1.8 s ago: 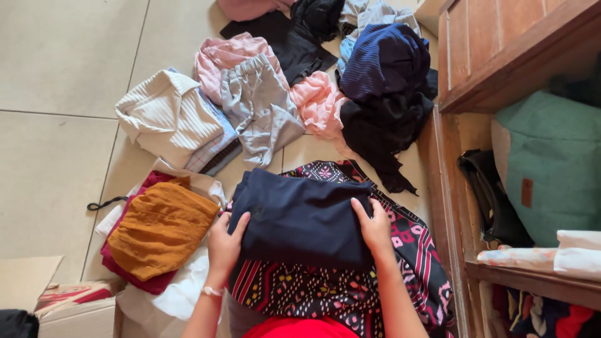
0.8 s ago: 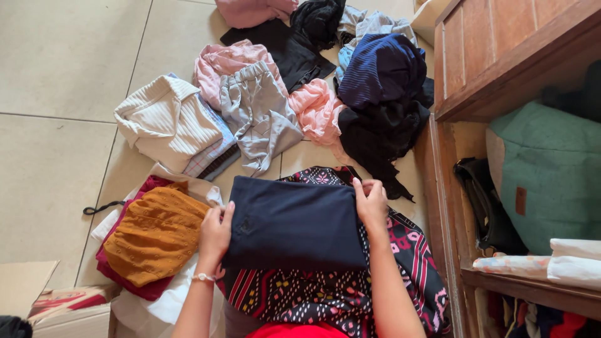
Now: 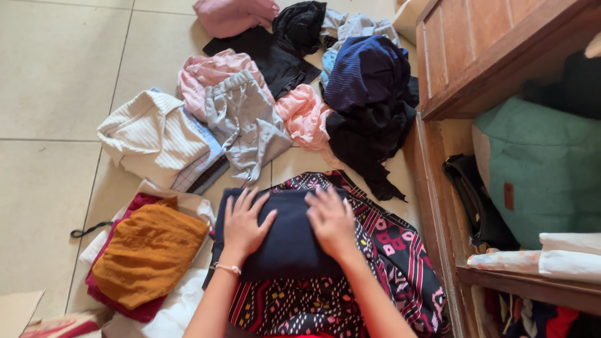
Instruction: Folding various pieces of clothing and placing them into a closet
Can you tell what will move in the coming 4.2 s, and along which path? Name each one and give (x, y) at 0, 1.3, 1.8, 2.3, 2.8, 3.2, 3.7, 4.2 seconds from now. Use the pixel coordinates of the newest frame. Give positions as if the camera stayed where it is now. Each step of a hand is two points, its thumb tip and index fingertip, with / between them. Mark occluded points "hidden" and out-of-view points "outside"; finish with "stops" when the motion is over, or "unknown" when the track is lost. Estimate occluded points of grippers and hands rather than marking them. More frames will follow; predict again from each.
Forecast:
folded navy garment: (282, 233) (284, 232) (251, 225) (243, 262) (243, 262) (256, 258) (257, 253) (244, 271)
left hand: (275, 212)/(268, 195) (226, 228)/(219, 230) (214, 221)/(239, 220) (156, 247)/(199, 226) (193, 210)/(186, 206) (182, 213)/(190, 210) (185, 216)/(197, 224) (196, 267)/(195, 254)
right hand: (311, 211)/(306, 197) (318, 196)/(325, 215) (269, 273)/(261, 248) outside (272, 266)/(275, 235) (254, 198)/(263, 194) (252, 178)/(261, 185) (261, 247)/(258, 247)

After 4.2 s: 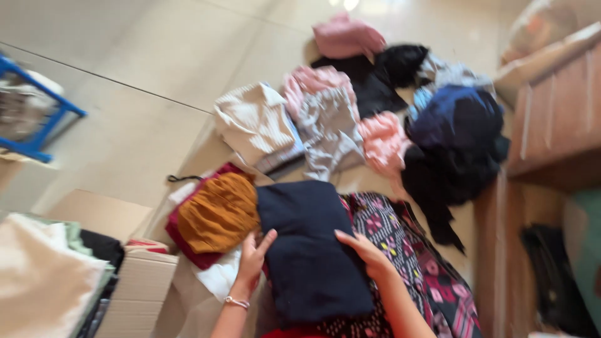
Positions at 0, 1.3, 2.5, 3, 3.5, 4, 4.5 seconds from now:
folded navy garment: (311, 252) (314, 246) outside hidden hidden hidden hidden
left hand: (274, 232)/(272, 223) (282, 184)/(279, 192) outside unknown
right hand: (335, 234)/(327, 235) (333, 247)/(337, 226) outside unknown

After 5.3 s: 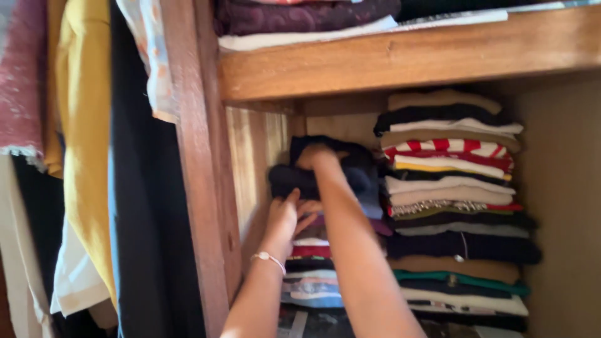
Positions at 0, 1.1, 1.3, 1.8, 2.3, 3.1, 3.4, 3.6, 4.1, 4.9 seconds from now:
folded navy garment: (327, 174) (331, 173) (325, 173) (335, 173) (311, 174) hidden hidden hidden hidden hidden
left hand: (298, 188)/(296, 196) (301, 185)/(298, 169) (300, 182)/(293, 173) (305, 204)/(301, 187) (303, 205)/(294, 179) outside unknown
right hand: (300, 160)/(308, 159) (294, 163)/(306, 171) (295, 166)/(307, 174) (303, 159)/(313, 158) (314, 150)/(328, 151) outside outside outside unknown

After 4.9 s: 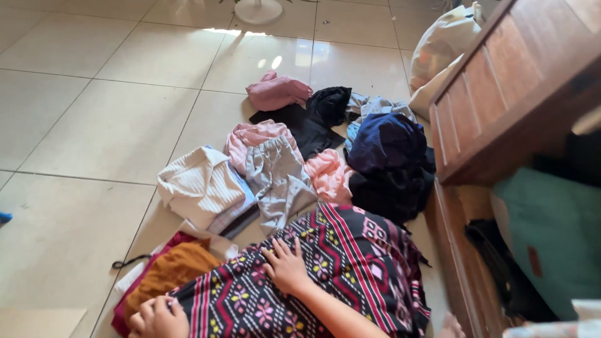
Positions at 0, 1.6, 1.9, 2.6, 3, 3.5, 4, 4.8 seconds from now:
black shirt: (302, 131) (302, 131) (301, 131) (326, 196) (270, 260) (256, 288) (232, 316) (228, 331)
right hand: (263, 265)/(262, 249) (296, 169)/(299, 162) (304, 147)/(331, 143) (324, 191)/(325, 167) (264, 293)/(256, 276) (276, 269)/(268, 268) (318, 306)/(311, 253) outside/(272, 309)

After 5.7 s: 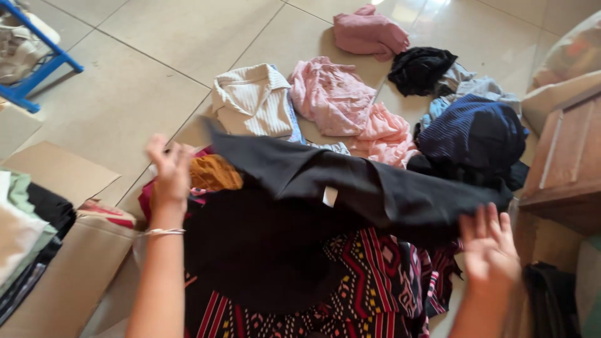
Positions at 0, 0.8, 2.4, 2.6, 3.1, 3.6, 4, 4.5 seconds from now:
black shirt: (315, 211) (335, 210) (298, 252) (300, 248) (305, 247) (306, 220) (302, 223) (299, 240)
left hand: (188, 153)/(169, 142) (350, 313)/(351, 316) outside (179, 279)/(173, 278) (223, 186)/(205, 183) (185, 137)/(177, 130) (200, 216)/(198, 199) (162, 277)/(133, 273)
right hand: (488, 234)/(506, 219) (311, 263)/(311, 224) (477, 332)/(437, 294) (460, 286)/(450, 264) (401, 189)/(403, 174) (423, 142)/(437, 134) (414, 227)/(422, 207) (427, 281)/(430, 271)

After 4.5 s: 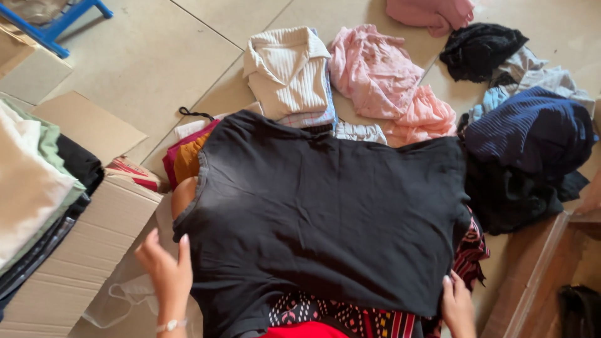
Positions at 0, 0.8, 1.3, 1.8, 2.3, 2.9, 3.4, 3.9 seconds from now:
black shirt: (321, 221) (317, 220) (331, 185) (331, 188) (332, 206) (331, 209) (330, 209) (336, 219)
left hand: (185, 240)/(157, 232) (207, 326)/(210, 295) (176, 153)/(205, 174) (169, 198)/(177, 190) (174, 229)/(173, 237) (164, 245)/(165, 249) (169, 243)/(161, 244) (128, 267)/(111, 265)
right hand: (448, 280)/(451, 270) (465, 311)/(466, 300) (485, 212)/(464, 216) (518, 225)/(516, 235) (479, 264)/(488, 258) (477, 272)/(480, 268) (470, 277)/(479, 275) (536, 313)/(550, 288)

